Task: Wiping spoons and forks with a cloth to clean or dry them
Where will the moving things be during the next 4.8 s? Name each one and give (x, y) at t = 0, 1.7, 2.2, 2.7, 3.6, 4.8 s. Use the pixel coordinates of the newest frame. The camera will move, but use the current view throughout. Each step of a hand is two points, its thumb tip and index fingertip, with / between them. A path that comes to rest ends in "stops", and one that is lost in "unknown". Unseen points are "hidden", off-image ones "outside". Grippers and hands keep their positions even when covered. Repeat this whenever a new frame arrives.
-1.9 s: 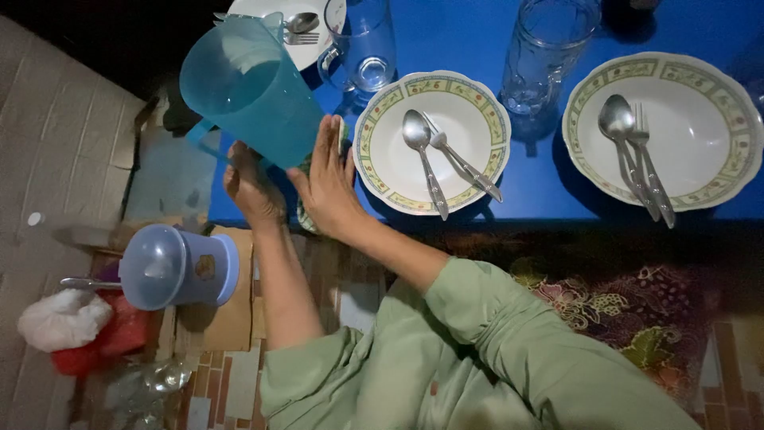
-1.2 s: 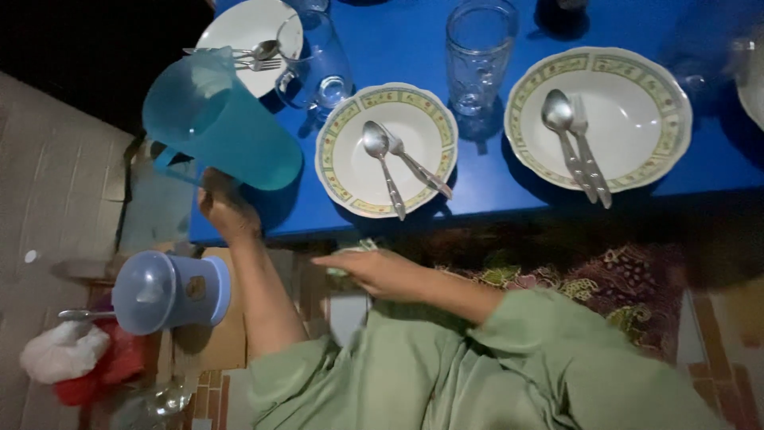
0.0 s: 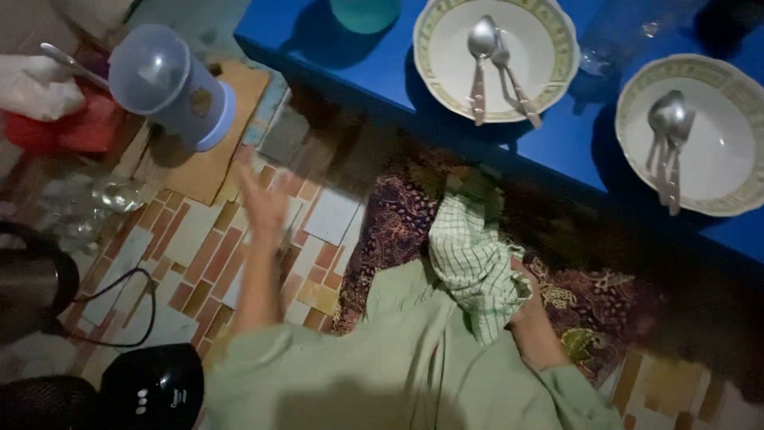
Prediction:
green and white checked cloth: (475, 260) (467, 280) (467, 277) (597, 296) (673, 377) (695, 394)
bunch of metal spoons: hidden hidden hidden outside outside (757, 333)
right hand: (510, 256)/(493, 245) (476, 288)/(473, 262) (491, 264)/(476, 263) (663, 316)/(624, 299) outside/(746, 423) outside/(756, 389)

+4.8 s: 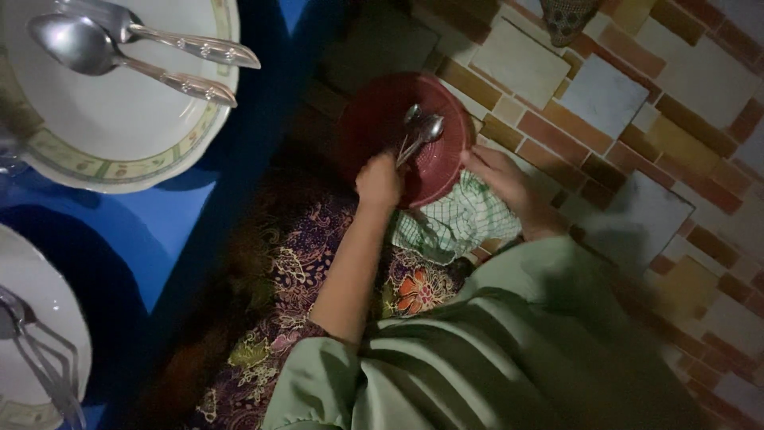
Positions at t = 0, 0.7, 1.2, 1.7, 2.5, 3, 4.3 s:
green and white checked cloth: (454, 222) (462, 194) (441, 171) (434, 166) (425, 172) (429, 161) (439, 160)
round red plastic basket: (403, 140) (376, 135) stops
bunch of metal spoons: (415, 137) (378, 133) (383, 129) (388, 127) (389, 131) (386, 128) (396, 129)
left hand: (406, 168)/(392, 164) (389, 157)/(388, 160) (385, 160)/(393, 163) (402, 161)/(396, 162) (401, 175)/(403, 164) (404, 168)/(401, 167) (410, 166)/(410, 167)
right hand: (462, 153)/(458, 165) (494, 173)/(473, 160) (467, 138)/(448, 121) (447, 142)/(444, 114) (406, 148)/(413, 124) (424, 103)/(430, 122) (433, 108)/(437, 112)

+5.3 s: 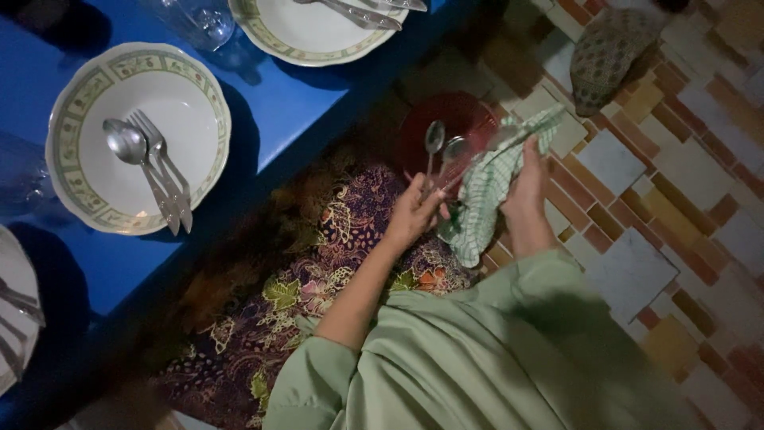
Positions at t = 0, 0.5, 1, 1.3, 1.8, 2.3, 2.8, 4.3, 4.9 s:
green and white checked cloth: (487, 189) (467, 199) (473, 212) (465, 235) (466, 241) (467, 210) (456, 219) (447, 230) (442, 216)
bunch of metal spoons: (439, 159) (440, 163) (421, 160) (412, 164) (397, 153) (423, 159) (435, 160) (374, 196) (388, 203)
long metal spoon: (475, 159) (479, 151) (460, 179) (451, 194) (436, 216) (436, 234) (434, 242) hidden hidden
left hand: (442, 192)/(440, 193) (445, 196)/(439, 194) (438, 190)/(434, 192) (437, 193)/(430, 190) (424, 182)/(411, 181) (442, 200)/(432, 193) (442, 202)/(438, 190) (381, 219)/(379, 223) (409, 230)/(406, 221)
right hand: (532, 135)/(512, 132) (486, 144)/(471, 144) (490, 163)/(487, 183) (441, 216)/(445, 224) (460, 258)/(465, 259) (475, 178)/(473, 170) (447, 189)/(458, 182) (431, 211)/(440, 191) (434, 209)/(432, 192)

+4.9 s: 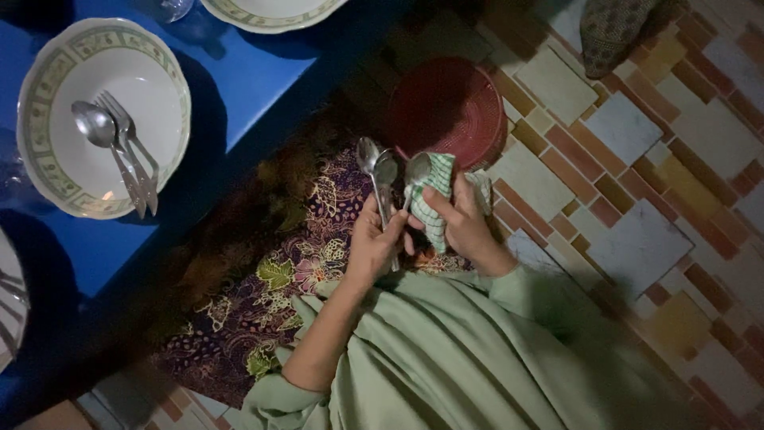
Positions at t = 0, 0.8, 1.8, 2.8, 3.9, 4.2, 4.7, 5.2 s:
green and white checked cloth: (438, 197) (453, 206) (453, 201) (453, 194) (460, 209) stops
bunch of metal spoons: (382, 182) (418, 184) (414, 179) (410, 177) (349, 173) (338, 165) (441, 202) (439, 203)
left hand: (403, 211)/(401, 200) (428, 218)/(425, 212) (427, 213)/(422, 212) (425, 214)/(417, 211) (376, 201)/(373, 191) (362, 198)/(360, 183) (426, 236)/(428, 219) (418, 239)/(415, 229)
right hand: (429, 189)/(428, 171) (439, 194)/(440, 185) (448, 173)/(459, 203) (464, 161)/(463, 188) (417, 247)/(414, 238) (428, 230)/(424, 232) (441, 213)/(442, 199) (455, 196)/(454, 186)

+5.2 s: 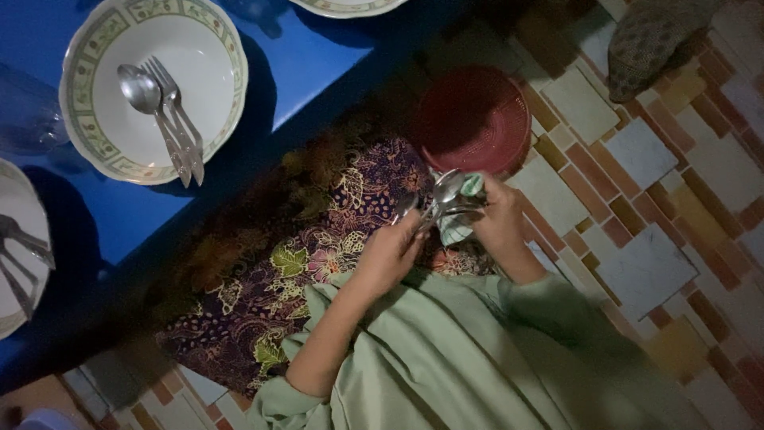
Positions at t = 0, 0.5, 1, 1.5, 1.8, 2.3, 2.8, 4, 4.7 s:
green and white checked cloth: (460, 211) (462, 207) (454, 209) (469, 191) (445, 201) (451, 204) (459, 196) (458, 194) (450, 196)
bunch of metal spoons: (442, 202) (383, 172) (393, 180) (393, 185) (396, 183) (413, 189) stops
left hand: (421, 237)/(417, 228) (387, 207)/(379, 211) (390, 209)/(389, 215) (402, 213)/(394, 215) (408, 215)/(405, 216) (420, 226)/(414, 227) (428, 222)/(420, 226) stops
right hand: (458, 195)/(457, 185) (443, 208)/(438, 184) (456, 197)/(441, 177) (496, 165)/(474, 167) (436, 216)/(436, 224) (425, 209)/(435, 173) (445, 189)/(467, 154) (447, 188)/(461, 170) (441, 192)/(448, 175)

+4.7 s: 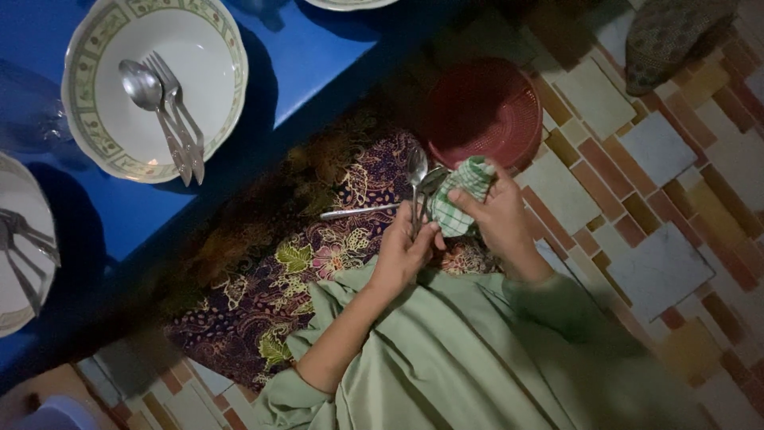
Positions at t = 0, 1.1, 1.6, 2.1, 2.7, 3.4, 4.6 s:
bunch of metal spoons: (421, 186) (425, 188) (428, 186) (429, 185) (423, 184) (420, 184) (389, 184)
left hand: (435, 224)/(429, 220) (436, 225)/(432, 221) (438, 223)/(431, 221) (437, 221)/(432, 218) (436, 221)/(433, 215) (431, 222)/(429, 216) (419, 214)/(406, 203)
right hand: (452, 191)/(460, 173) (448, 196)/(457, 175) (468, 180)/(482, 163) (473, 181)/(474, 172) (454, 193)/(449, 186) (447, 197)/(447, 182) (426, 215)/(431, 185)

